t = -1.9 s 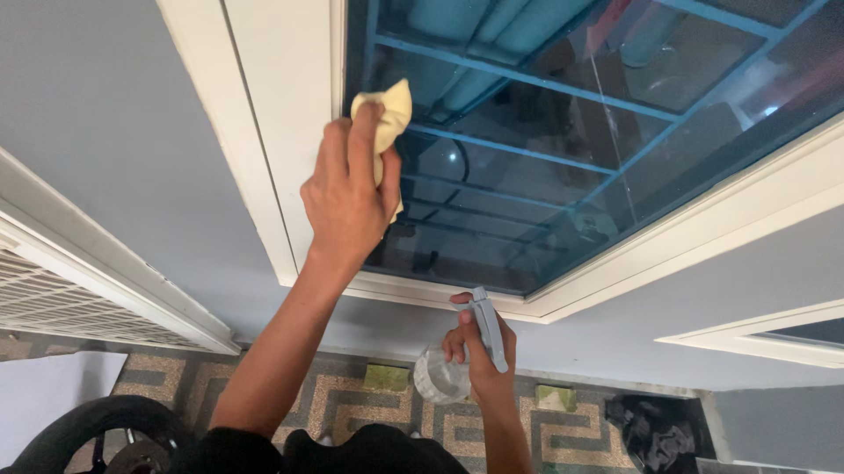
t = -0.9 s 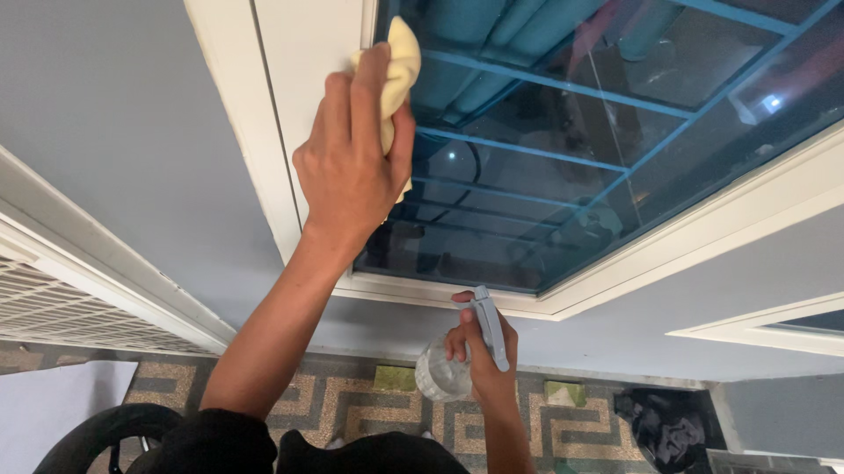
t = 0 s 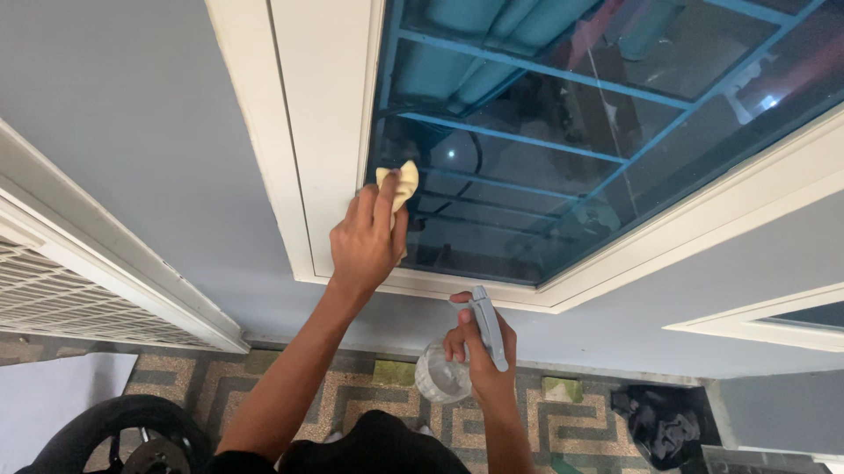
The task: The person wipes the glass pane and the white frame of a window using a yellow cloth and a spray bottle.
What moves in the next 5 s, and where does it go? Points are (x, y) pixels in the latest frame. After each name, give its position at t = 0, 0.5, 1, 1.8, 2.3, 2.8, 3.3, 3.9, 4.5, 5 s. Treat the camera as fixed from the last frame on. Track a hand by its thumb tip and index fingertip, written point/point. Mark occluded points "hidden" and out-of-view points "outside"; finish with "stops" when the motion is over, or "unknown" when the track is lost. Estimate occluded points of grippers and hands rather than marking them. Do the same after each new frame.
yellow cloth: (398, 191) (416, 167) (441, 203) (551, 216) (546, 283) (544, 303) (622, 219) (589, 257) (651, 204) (563, 236)
clear spray bottle with grey trigger: (466, 352) (474, 359) (510, 368) (586, 369) (622, 386) (630, 396) (627, 392) (633, 387) (635, 388) (626, 386)
left hand: (400, 204)/(393, 169) (419, 181)/(411, 141) (447, 194)/(434, 167) (550, 221)/(555, 192) (548, 271)/(540, 249) (546, 288)/(535, 270) (618, 227)/(628, 200) (590, 263)/(594, 241) (642, 223)/(657, 189) (557, 242)/(567, 222)
right hand: (464, 309)/(453, 300) (476, 318)/(464, 307) (510, 327)/(497, 316) (587, 330)/(569, 316) (618, 350)/(600, 339) (623, 359)/(605, 355) (619, 356)/(600, 346) (626, 352)/(607, 342) (631, 351)/(612, 342) (621, 349)/(603, 338)

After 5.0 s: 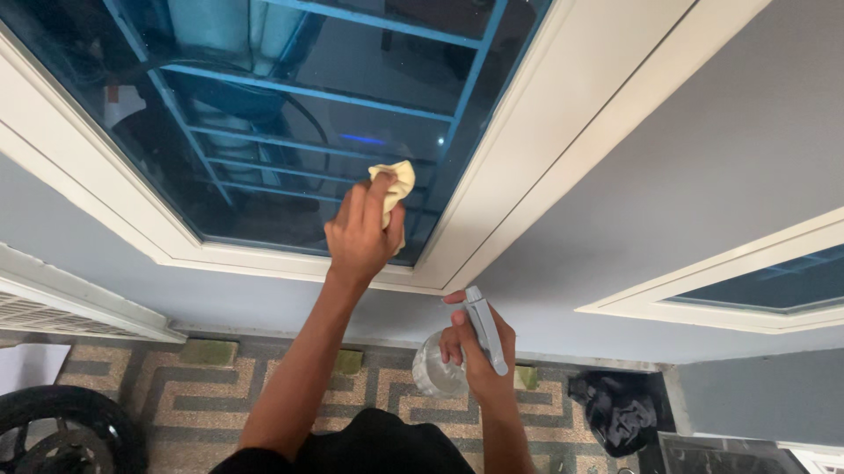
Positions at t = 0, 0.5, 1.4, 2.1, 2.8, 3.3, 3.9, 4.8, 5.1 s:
yellow cloth: (393, 191) (327, 203) (379, 192) (235, 165) (186, 156) (128, 69) (211, 55) (437, 101) (369, 76)
clear spray bottle with grey trigger: (462, 349) (434, 337) (415, 331) (360, 317) (281, 300) (297, 296) (337, 299) (398, 316) (389, 311)
left hand: (394, 199)/(388, 175) (333, 202)/(315, 178) (382, 203)/(375, 173) (244, 171)/(216, 141) (199, 159)/(169, 128) (147, 71)/(84, 21) (232, 68)/(185, 14) (434, 140)/(434, 80) (365, 111)/(360, 51)
right hand: (456, 310)/(447, 301) (428, 298)/(418, 287) (408, 289)/(401, 282) (351, 276)/(344, 267) (275, 258)/(277, 252) (291, 253)/(291, 247) (330, 258)/(328, 253) (392, 273)/(388, 266) (382, 270)/(377, 265)

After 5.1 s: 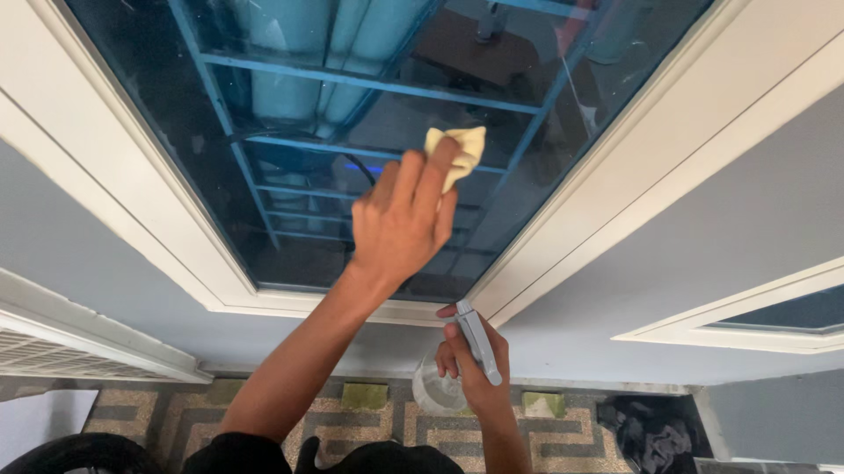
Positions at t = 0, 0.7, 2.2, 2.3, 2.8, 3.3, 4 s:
yellow cloth: (455, 157) (237, 161) (327, 281) (328, 279) (354, 254) (361, 233) (459, 220)
clear spray bottle with grey trigger: (458, 365) (391, 361) (346, 358) (346, 358) (348, 338) (354, 317) (322, 319)
left hand: (446, 185)/(452, 138) (241, 163)/(213, 128) (344, 265)/(354, 236) (340, 258)/(355, 233) (289, 272)/(303, 228) (360, 382)/(357, 287) (323, 376)/(332, 302)
right hand: (450, 324)/(440, 317) (391, 321)/(381, 309) (339, 352)/(323, 305) (338, 345)/(324, 302) (347, 317)/(347, 271) (346, 294)/(359, 247) (429, 248)/(447, 220)

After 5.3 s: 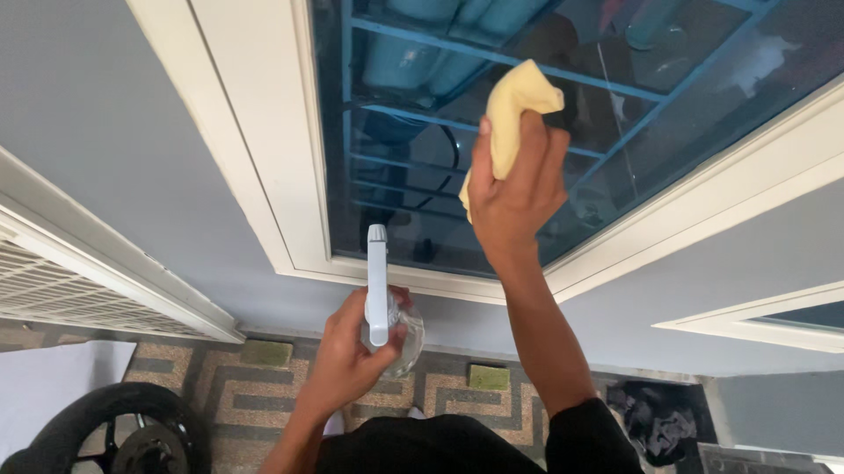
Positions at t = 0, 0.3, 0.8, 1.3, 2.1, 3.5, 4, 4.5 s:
yellow cloth: (509, 125) (408, 138) (512, 181) (441, 180) (655, 142) (474, 201) (451, 146) (371, 65)
clear spray bottle with grey trigger: (385, 316) (338, 310) (315, 304) (337, 310) (417, 342) (387, 343) (325, 319) (297, 314)
left hand: (405, 327)/(402, 298) (364, 310)/(352, 295) (340, 308)/(334, 292) (361, 315)/(354, 297) (445, 341)/(421, 284) (407, 330)/(399, 275) (350, 308)/(347, 254) (318, 309)/(321, 248)
right hand: (486, 121)/(522, 109) (387, 145)/(415, 134) (504, 174)/(531, 169) (429, 184)/(450, 176) (643, 131)/(681, 130) (457, 200)/(482, 195) (432, 149)/(457, 148) (358, 79)/(379, 70)

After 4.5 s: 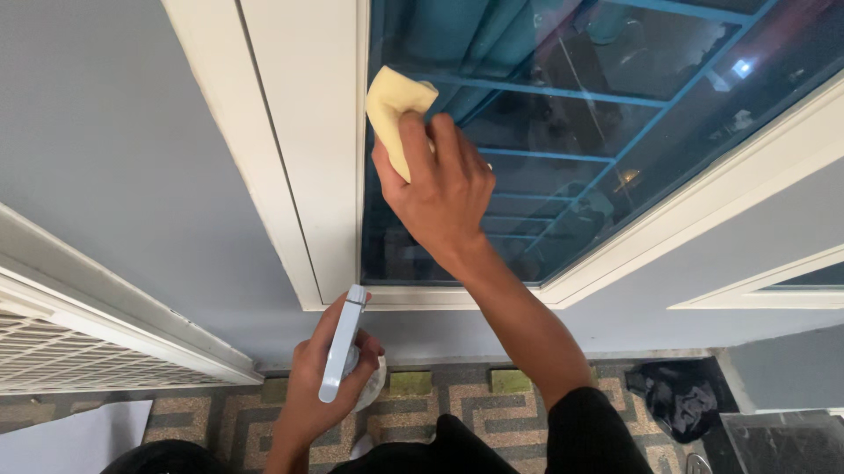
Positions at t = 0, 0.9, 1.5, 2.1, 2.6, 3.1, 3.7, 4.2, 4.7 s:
yellow cloth: (396, 115) (630, 131) (595, 219) (519, 200) (365, 181) (379, 210) (521, 225) (587, 243) (520, 264)
clear spray bottle with grey trigger: (351, 359) (422, 374) (470, 392) (422, 390) (307, 380) (304, 378) (395, 382) (454, 390) (417, 394)
left hand: (369, 350)/(361, 290) (440, 368)/(431, 305) (485, 389)/(471, 327) (439, 379)/(424, 324) (331, 362)/(315, 307) (327, 369)/(316, 308) (415, 376)/(400, 314) (470, 385)/(453, 325) (435, 380)/(415, 328)
right hand: (383, 128)/(406, 118) (615, 131)/(638, 136) (582, 215)/(599, 218) (507, 193)/(522, 189) (351, 185)/(368, 181) (375, 219)/(389, 212) (512, 230)/(530, 232) (579, 233)/(595, 237) (520, 247)/(529, 246)

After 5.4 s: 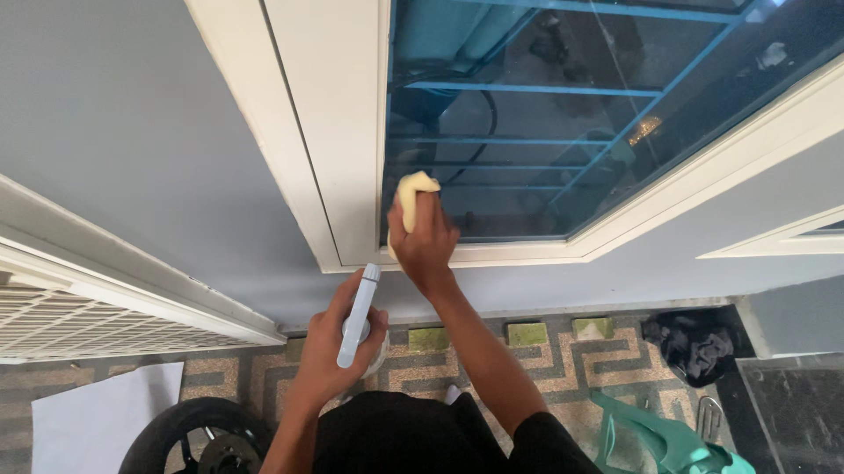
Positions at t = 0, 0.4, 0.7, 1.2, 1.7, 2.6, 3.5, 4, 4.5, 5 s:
yellow cloth: (411, 200) (413, 210) (474, 214) (589, 219) (612, 234) (440, 249) (443, 245) (520, 247) (561, 252) (497, 273)
clear spray bottle with grey trigger: (361, 332) (381, 341) (432, 346) (519, 351) (538, 350) (374, 338) (417, 348) (488, 360) (512, 364) (455, 358)
left hand: (383, 324)/(368, 267) (402, 330)/(385, 277) (451, 337)/(439, 284) (536, 342)/(519, 293) (555, 343)/(537, 297) (393, 330)/(379, 282) (436, 340)/(421, 295) (503, 351)/(484, 307) (526, 357)/(504, 312) (470, 351)/(452, 306)
right hand: (395, 200)/(409, 195) (411, 218)/(424, 211) (473, 220)/(486, 218) (581, 225)/(600, 221) (602, 228)/(616, 232) (443, 231)/(450, 228) (444, 258)/(457, 248) (523, 253)/(534, 244) (556, 251)/(570, 245) (504, 252)/(505, 250)

